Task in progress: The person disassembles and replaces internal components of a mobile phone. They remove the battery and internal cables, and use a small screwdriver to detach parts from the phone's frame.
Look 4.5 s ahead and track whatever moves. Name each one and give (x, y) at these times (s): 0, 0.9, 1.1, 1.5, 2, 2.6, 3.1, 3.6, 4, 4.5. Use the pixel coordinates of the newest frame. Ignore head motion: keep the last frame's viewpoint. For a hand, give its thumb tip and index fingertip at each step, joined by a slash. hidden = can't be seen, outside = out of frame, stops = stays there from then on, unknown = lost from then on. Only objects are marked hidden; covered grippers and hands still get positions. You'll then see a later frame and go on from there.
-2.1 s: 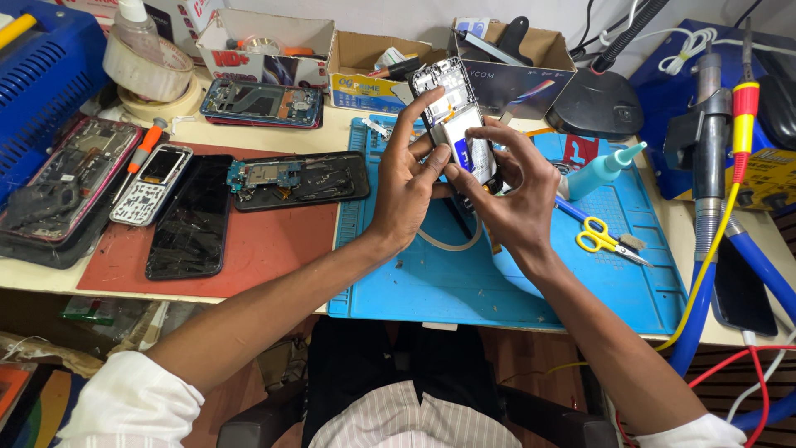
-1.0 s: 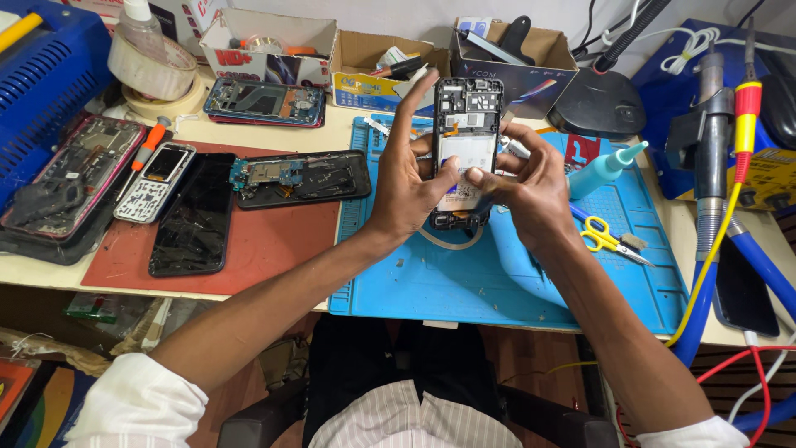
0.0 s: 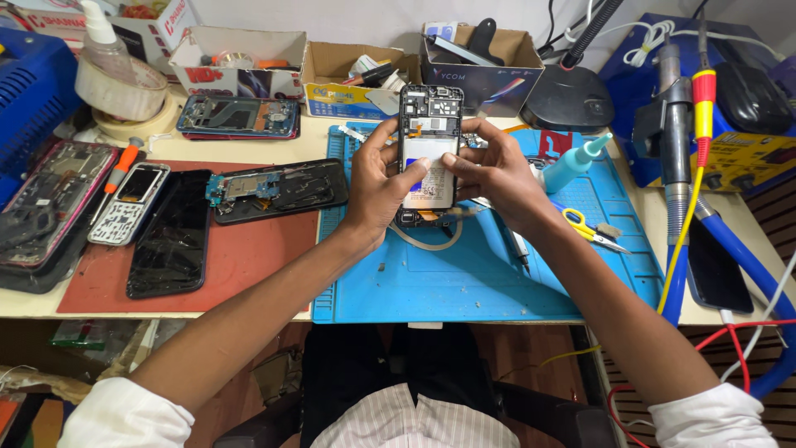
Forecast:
open phone frame with battery: (429, 156) (445, 148) (446, 149) (449, 160) (446, 157) (435, 139) stops
left hand: (427, 163)/(418, 120) (445, 156)/(438, 115) (443, 157)/(436, 116) (448, 170)/(441, 120) (445, 164)/(439, 118) (433, 150)/(420, 100) (432, 149)/(419, 101) (430, 150)/(415, 104) (430, 148)/(414, 105) (436, 152)/(413, 102)
right hand: (446, 158)/(450, 136) (482, 130)/(456, 123) (479, 135)/(456, 129) (476, 151)/(465, 146) (475, 148)/(462, 144) (469, 170)/(456, 129) (458, 180)/(459, 135) (458, 190)/(445, 141) (454, 185)/(447, 144) (452, 183)/(457, 154)

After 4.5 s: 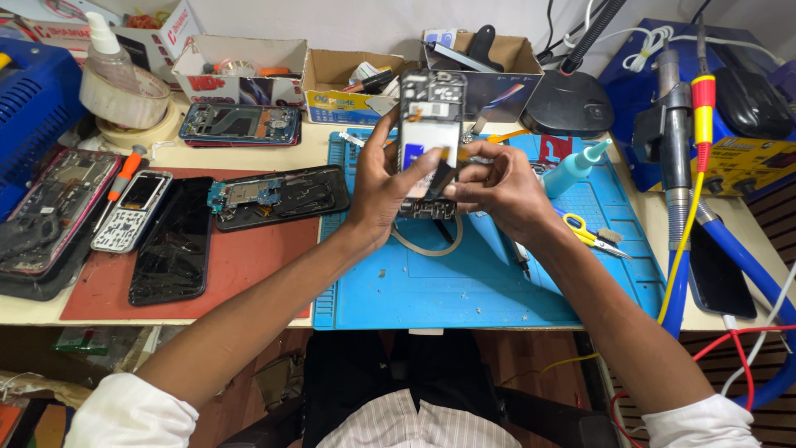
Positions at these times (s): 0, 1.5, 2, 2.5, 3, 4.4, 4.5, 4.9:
open phone frame with battery: (430, 144) (422, 166) (424, 171) (426, 171) (436, 181) (451, 138) (451, 127) (436, 119)
left hand: (434, 158)/(411, 108) (404, 131)/(410, 117) (441, 167)/(418, 119) (444, 167)/(421, 117) (455, 181)/(434, 123) (374, 119)/(400, 118) (383, 115)/(395, 110) (412, 135)/(398, 108)
right hand: (450, 188)/(455, 159) (467, 159)/(446, 157) (450, 177)/(450, 172) (474, 148)/(464, 139) (468, 163)/(466, 157) (495, 146)/(496, 112) (481, 150)/(485, 114) (469, 160)/(472, 118)

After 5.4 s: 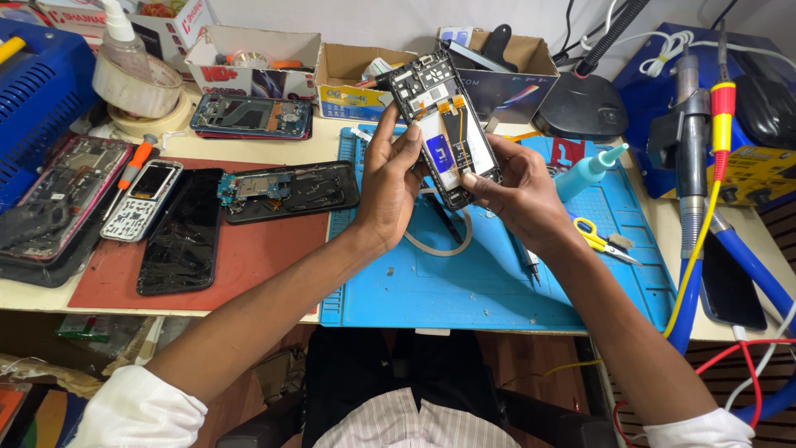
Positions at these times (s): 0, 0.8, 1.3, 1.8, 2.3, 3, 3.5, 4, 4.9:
open phone frame with battery: (445, 129) (451, 134) (455, 144) (430, 162) (406, 147) (476, 233) (475, 227) (436, 171) (451, 188)
thin white tape ring: (437, 223) (437, 223) (437, 223) (437, 223) (437, 223) (440, 188) (461, 149) (496, 128) (512, 181)
crumpled white tissue: (487, 187) (487, 187) (487, 187) (487, 187) (487, 187) (487, 187) (487, 187) (487, 187) (526, 113)
left hand: (416, 127)/(416, 94) (421, 128)/(418, 92) (458, 155)/(438, 106) (432, 157)/(425, 108) (410, 137)/(418, 98) (482, 230)/(515, 209) (489, 221)/(515, 210) (449, 155)/(470, 149) (463, 176)/(489, 160)
right hand: (462, 180)/(458, 142) (461, 181)/(462, 144) (459, 177)/(459, 157) (452, 178)/(451, 193) (521, 127)/(515, 117) (479, 186)/(471, 168) (495, 152)/(499, 135) (517, 134)/(521, 120) (528, 128)/(536, 111)

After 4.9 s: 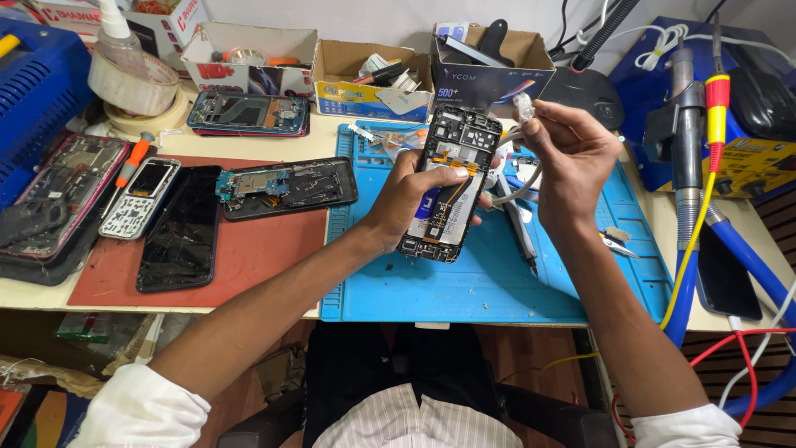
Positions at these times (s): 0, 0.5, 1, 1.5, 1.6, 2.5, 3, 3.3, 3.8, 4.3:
open phone frame with battery: (449, 183) (447, 183) (452, 186) (447, 188) (446, 189) (419, 162) (418, 160) (424, 143) (361, 239) (256, 229)
black phone back cover: (290, 188) (290, 188) (290, 188) (290, 188) (290, 188) (290, 188) (290, 188) (290, 188) (290, 188) (354, 203)
crumpled white tissue: (524, 107) (573, 91) (565, 101) (554, 95) (548, 93) (489, 139) hidden hidden hidden hidden
left hand: (460, 170)/(487, 155) (455, 171)/(476, 168) (459, 174)/(488, 157) (457, 172)/(479, 164) (457, 169)/(473, 172) (423, 139)/(451, 121) (375, 112)/(444, 124) (351, 100)/(435, 89) (423, 192)/(437, 232) (284, 150)/(335, 148)
right hand: (526, 122)/(534, 105) (596, 105)/(592, 83) (586, 100)/(581, 98) (555, 107)/(575, 100) (563, 98)/(568, 88) (503, 149)/(503, 128) (467, 156)/(455, 149) (460, 182)/(448, 151) (427, 191)/(414, 170) (352, 231)/(337, 145)

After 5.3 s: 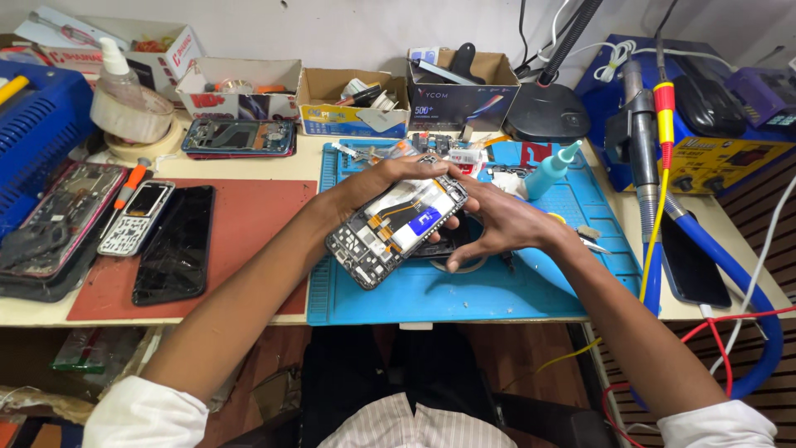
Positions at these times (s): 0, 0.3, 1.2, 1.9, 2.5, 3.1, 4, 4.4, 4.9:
open phone frame with battery: (398, 221) (415, 224) (413, 214) (396, 193) (398, 191) (396, 185) (388, 174) stops
black phone back cover: (450, 236) (451, 216) stops
black plastic inner cover: (352, 175) (352, 175) (352, 175) (352, 175) (468, 229) (477, 202) hidden hidden hidden
blue phone motherboard: (300, 171) (300, 171) (300, 171) (300, 171) (300, 171) (300, 171) (427, 209) (461, 194) (476, 232)
left hand: (442, 166)/(465, 183) (454, 168)/(474, 174) (452, 166)/(464, 168) (426, 142)/(446, 144) (424, 133)/(448, 140) (414, 122)/(438, 128) (391, 105)/(425, 108) stops
right hand: (458, 268)/(450, 177) (478, 168)/(460, 152) (488, 169)/(482, 161) (493, 180)/(484, 167) (479, 248)/(473, 222) (495, 200)/(493, 192) (445, 223)/(441, 214) (484, 174)/(476, 174) (476, 202)/(475, 196)

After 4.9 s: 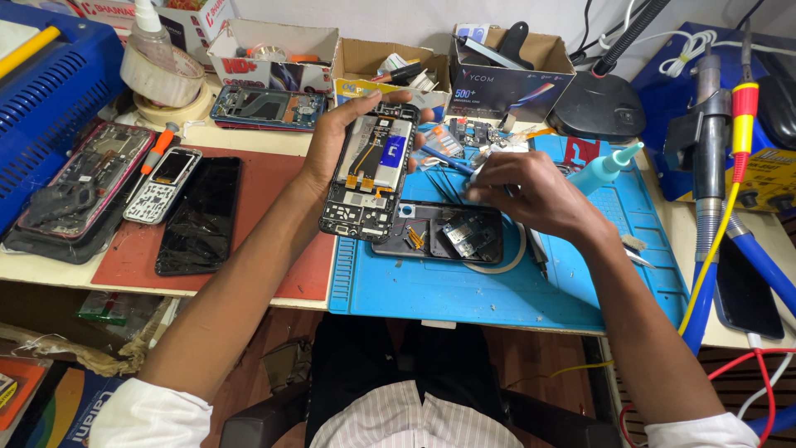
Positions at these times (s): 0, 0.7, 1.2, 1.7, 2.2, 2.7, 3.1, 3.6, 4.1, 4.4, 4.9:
open phone frame with battery: (371, 172) (407, 174) (384, 151) (360, 143) (372, 158) (408, 201) (416, 208) (419, 211) (417, 211) (416, 211) (416, 203)
tiny dark phone component: hidden hidden hidden (393, 217) (439, 182) (457, 160) (467, 156) (498, 136) (485, 141) (478, 142) (477, 141)
left hand: (373, 91)/(411, 94) (337, 66)/(436, 122) (377, 106)/(412, 106) (322, 81)/(351, 67) (353, 87)/(388, 89) (420, 163)/(450, 169) (430, 165)/(458, 178) (435, 166)/(461, 186) (438, 165)/(463, 183) (435, 163)/(459, 173) (432, 155)/(457, 161)
right hand: (470, 198)/(469, 190) (478, 151)/(460, 144) (437, 203)/(427, 196) (401, 217)/(401, 206) (448, 180)/(448, 174) (465, 165)/(469, 155) (473, 166)/(474, 151) (509, 145)/(507, 133) (496, 148)/(490, 138) (488, 156)/(480, 138) (487, 151)/(472, 134)

